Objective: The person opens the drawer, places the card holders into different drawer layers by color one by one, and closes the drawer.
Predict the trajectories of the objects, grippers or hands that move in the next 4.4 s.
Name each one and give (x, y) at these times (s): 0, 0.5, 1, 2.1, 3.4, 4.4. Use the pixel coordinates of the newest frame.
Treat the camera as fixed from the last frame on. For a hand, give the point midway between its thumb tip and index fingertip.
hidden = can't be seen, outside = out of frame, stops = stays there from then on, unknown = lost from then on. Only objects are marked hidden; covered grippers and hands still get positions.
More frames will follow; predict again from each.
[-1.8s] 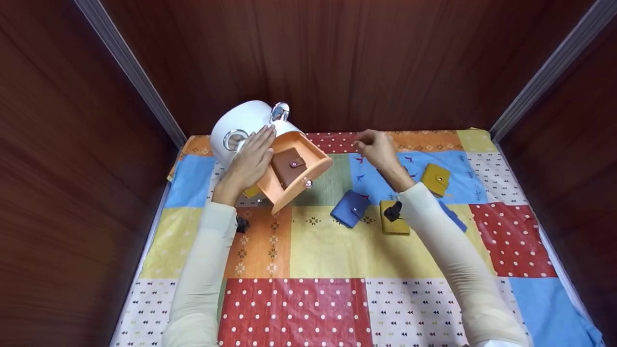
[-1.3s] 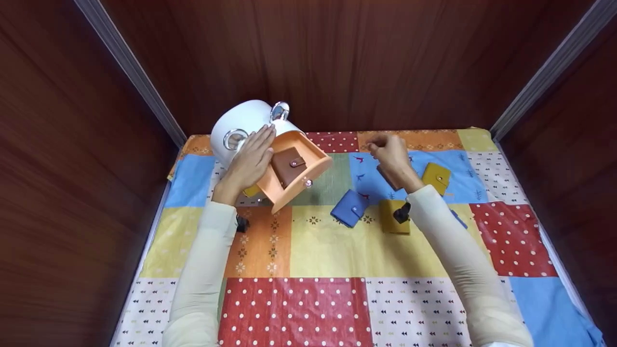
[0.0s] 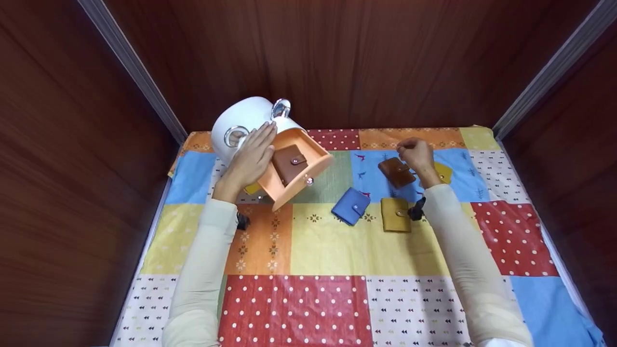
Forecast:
right hand: (403, 144) (405, 151) (410, 156) (409, 170) (408, 166) (404, 167)

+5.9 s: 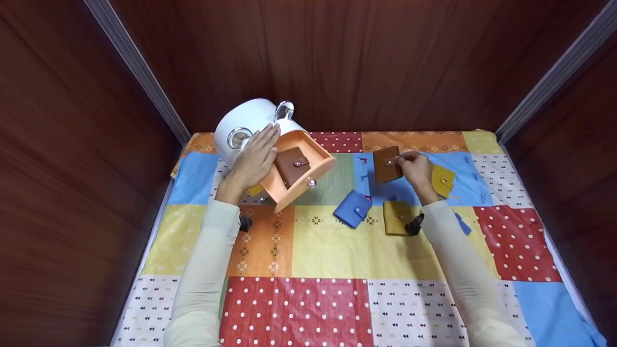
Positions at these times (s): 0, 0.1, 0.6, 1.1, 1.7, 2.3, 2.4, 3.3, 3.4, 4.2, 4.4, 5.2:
brown card holder: (388, 164) (387, 163) (383, 159) (379, 154) (373, 148) (366, 141) (364, 140) (347, 136) (345, 136) (323, 139) (320, 139) (311, 143)
right hand: (402, 154) (401, 153) (398, 148) (394, 143) (388, 136) (383, 129) (381, 128) (365, 125) (362, 124) (340, 127) (337, 127) (326, 131)

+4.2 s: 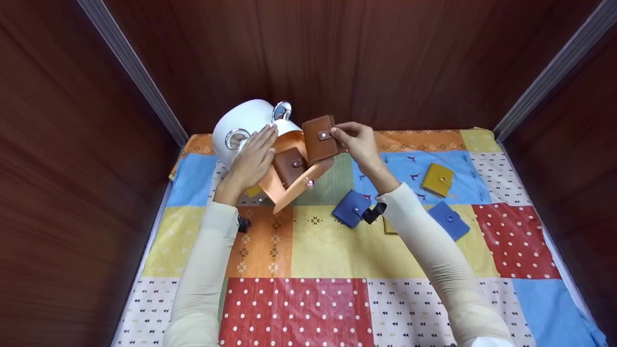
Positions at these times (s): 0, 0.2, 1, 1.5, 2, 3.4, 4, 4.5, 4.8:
brown card holder: (321, 139) (317, 139) (308, 143) (301, 151) stops
right hand: (338, 126) (334, 127) (324, 131) (320, 137) (323, 140) (329, 170) (320, 182) (316, 183) (315, 184)

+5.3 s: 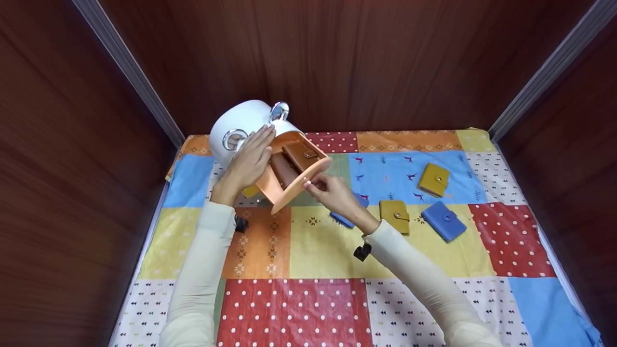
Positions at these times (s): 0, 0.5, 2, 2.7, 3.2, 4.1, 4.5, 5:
orange drawer: (293, 171) (291, 169) (283, 160) (284, 150) (283, 147) stops
right hand: (312, 184) (309, 181) (292, 164) (287, 159) (284, 156) (282, 153) (282, 154) (286, 159)

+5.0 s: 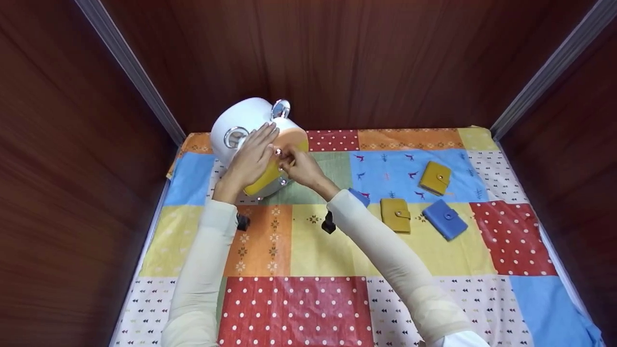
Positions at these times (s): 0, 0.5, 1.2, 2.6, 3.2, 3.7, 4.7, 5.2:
yellow drawer: (274, 170) (274, 170) (276, 167) (278, 169) (280, 171) (282, 172) (287, 176) (289, 177)
right hand: (287, 157) (292, 163) (287, 167) (289, 170) (291, 171) (295, 174) (302, 182) (307, 186)

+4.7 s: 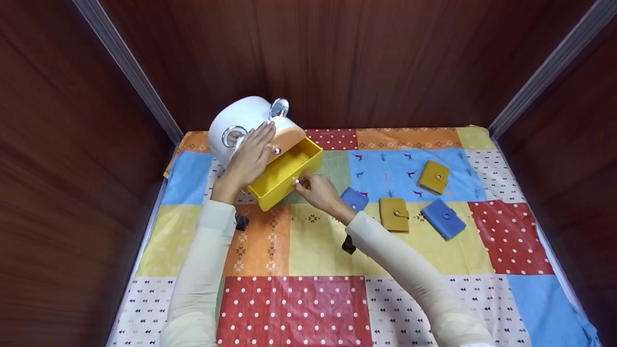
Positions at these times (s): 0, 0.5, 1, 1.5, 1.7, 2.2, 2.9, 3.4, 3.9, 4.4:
right hand: (300, 181) (305, 185) (309, 190) (310, 193) (311, 194) (312, 195) (313, 196) (330, 188) (349, 184) (363, 189)

